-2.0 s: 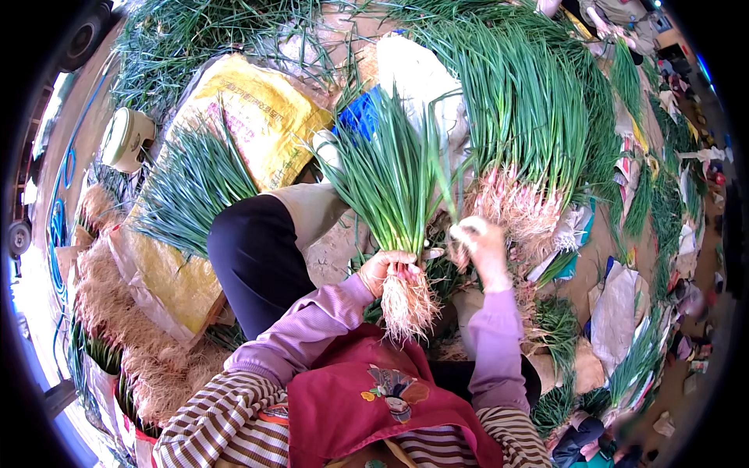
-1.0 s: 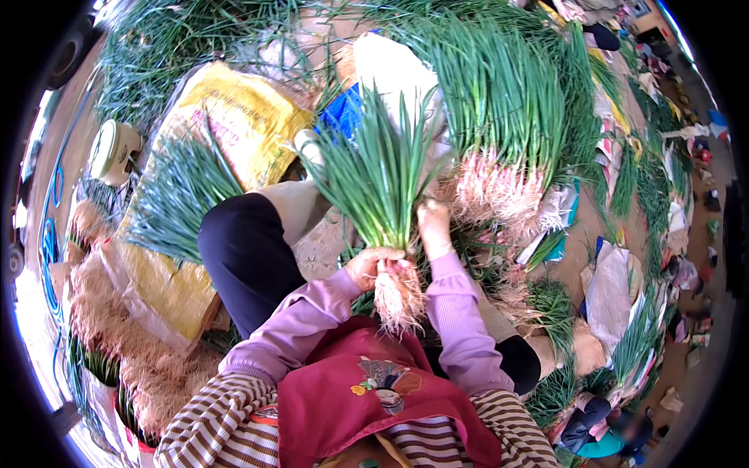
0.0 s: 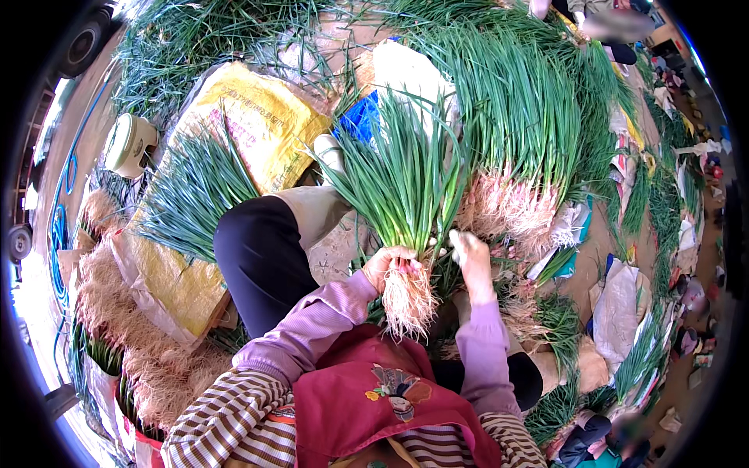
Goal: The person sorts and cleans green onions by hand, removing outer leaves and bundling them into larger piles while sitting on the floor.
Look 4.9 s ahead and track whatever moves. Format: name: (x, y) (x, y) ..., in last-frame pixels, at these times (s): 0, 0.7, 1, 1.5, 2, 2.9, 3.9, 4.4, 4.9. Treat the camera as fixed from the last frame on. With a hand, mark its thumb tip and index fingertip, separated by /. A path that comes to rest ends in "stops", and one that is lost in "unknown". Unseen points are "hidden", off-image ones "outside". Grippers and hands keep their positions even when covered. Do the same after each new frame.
bunch of green onions: (400, 213) (393, 209) (405, 199) (405, 210) (398, 214) (409, 204) (392, 197) (401, 209) (384, 192)
left hand: (414, 252)/(429, 243) (399, 257)/(407, 264) (395, 249)/(403, 253) (412, 266)/(418, 274) (402, 258)/(411, 263) (413, 259)/(427, 261) (402, 243)/(416, 240) (410, 253)/(417, 260) (404, 245)/(418, 239)
right hand: (446, 239)/(444, 249) (437, 234)/(430, 237) (433, 220)/(430, 223) (438, 235)/(432, 237) (454, 221)/(441, 230) (438, 237)/(439, 237) (439, 252)/(436, 255) (435, 240)/(438, 250) (466, 207)/(463, 215)

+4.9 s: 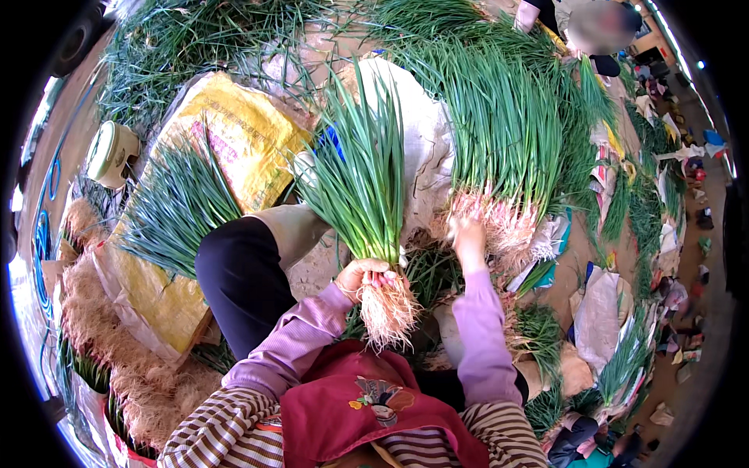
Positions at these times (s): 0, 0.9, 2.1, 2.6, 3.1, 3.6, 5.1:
bunch of green onions: (370, 213) (363, 215) (380, 220) (387, 223) (381, 217) (387, 224) (391, 224)
right hand: (449, 225)/(447, 233) (430, 287)/(434, 291) (429, 232)/(429, 242) (426, 244)/(431, 252) (470, 182)/(475, 192) (429, 249)/(426, 259) (422, 256)/(421, 262)

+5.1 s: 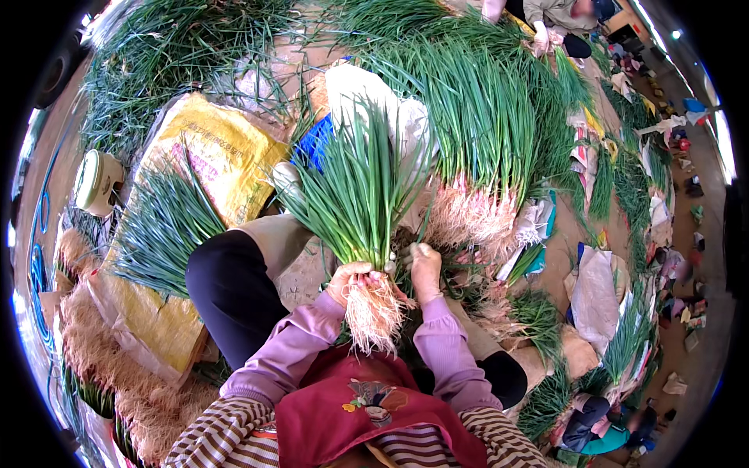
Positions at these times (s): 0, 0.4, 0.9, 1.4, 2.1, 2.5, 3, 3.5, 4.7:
left hand: (367, 267)/(382, 265) (375, 266)/(391, 253) (369, 265)/(380, 267) (371, 264)/(387, 252) (369, 264)/(390, 260) (364, 265)/(374, 271) (364, 262)/(388, 256) (367, 265)/(377, 268) (360, 263)/(383, 258)
right hand: (401, 253)/(401, 260) (459, 165)/(465, 170) (395, 251)/(396, 257) (438, 208)/(447, 212) (447, 178)/(454, 185) (394, 248)/(402, 254) (425, 223)/(433, 227) (400, 249)/(409, 256) (426, 192)/(427, 198)

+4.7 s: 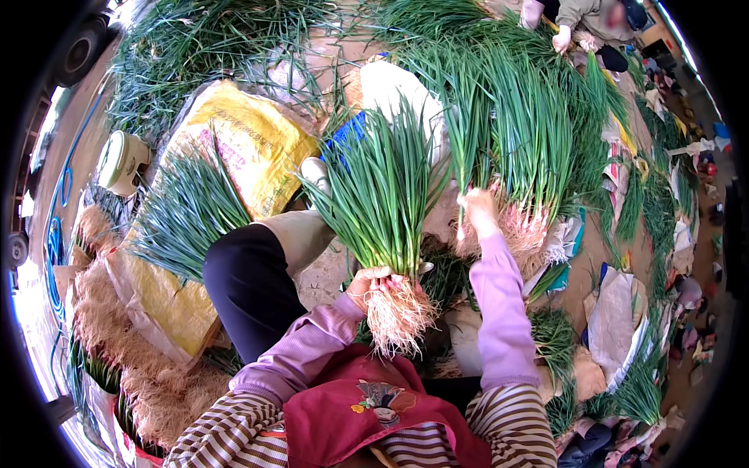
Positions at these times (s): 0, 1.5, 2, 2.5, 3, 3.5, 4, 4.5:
left hand: (388, 270)/(412, 266) (380, 264)/(399, 267) (378, 266)/(389, 276) (383, 267)/(397, 274) (387, 273)/(414, 271) (383, 272)/(399, 271) stops
right hand: (462, 202)/(462, 207) (444, 284)/(438, 286) (431, 248)/(435, 254) (428, 252)/(420, 261) (445, 281)/(446, 291) (448, 231)/(443, 238) (435, 259)/(431, 268) (438, 244)/(434, 244)

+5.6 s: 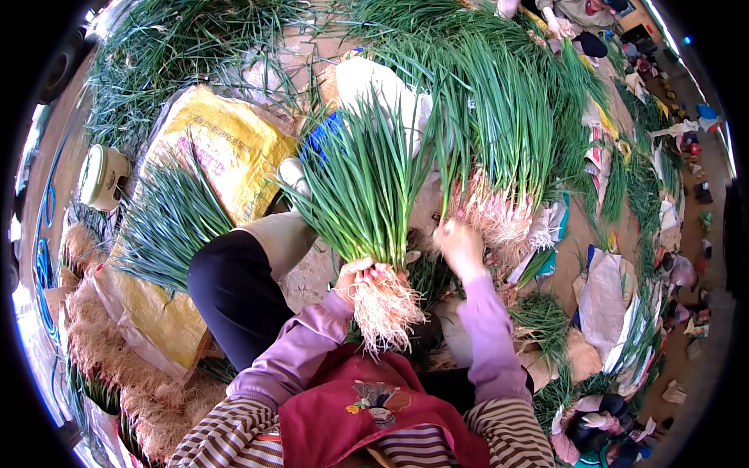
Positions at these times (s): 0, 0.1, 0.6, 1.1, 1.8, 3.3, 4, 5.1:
bunch of green onions: (371, 222) (375, 226) (373, 228) (375, 225) (377, 234) (378, 236) (393, 195) (330, 230)
left hand: (377, 260)/(398, 260) (371, 261)/(390, 266) (359, 263)/(391, 262) (367, 265)/(404, 259) (372, 269)/(411, 270) (401, 274)/(411, 281) (386, 230)/(411, 237) (284, 316)/(350, 298)
right hand: (438, 229)/(446, 242) (418, 274)/(426, 277) (413, 252)/(413, 262) (450, 192)/(451, 197) (438, 291)/(443, 292) (438, 299)/(433, 278) (521, 354)/(511, 366) (418, 292)/(421, 276)

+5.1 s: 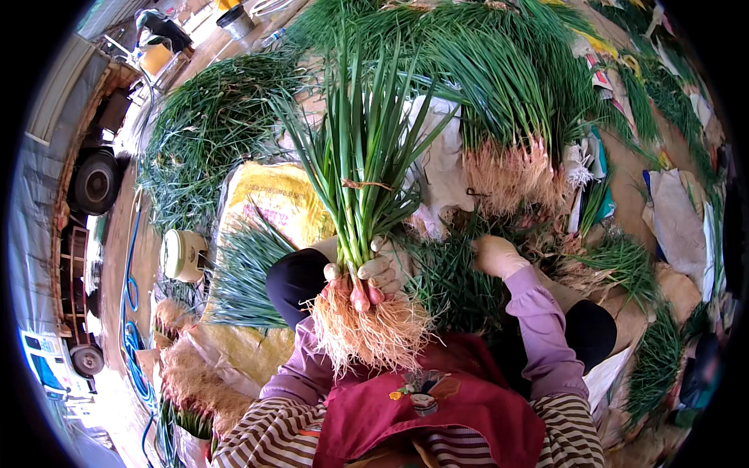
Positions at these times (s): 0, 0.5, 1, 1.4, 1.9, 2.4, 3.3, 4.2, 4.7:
bunch of green onions: (360, 211) (356, 208) (316, 223) (219, 221) (181, 294) (222, 315) (246, 278) stops
single green onion: hidden hidden hidden hidden hidden hidden hidden (528, 115) (448, 207)
left hand: (334, 275)/(378, 245) (339, 277)/(388, 252) (329, 275)/(375, 251) (206, 242)/(234, 215) (231, 295)/(240, 282) (320, 321)/(319, 322) (303, 324)/(304, 326) (442, 236)/(441, 217) (456, 236)/(462, 242)
right hand: (469, 256)/(469, 243) (472, 229)/(475, 218) (451, 182)/(448, 183) (517, 268)/(518, 268) (507, 272)/(506, 268) (502, 271)/(503, 268) (530, 145)/(533, 146) (522, 154)/(529, 155) (464, 217)/(463, 228)

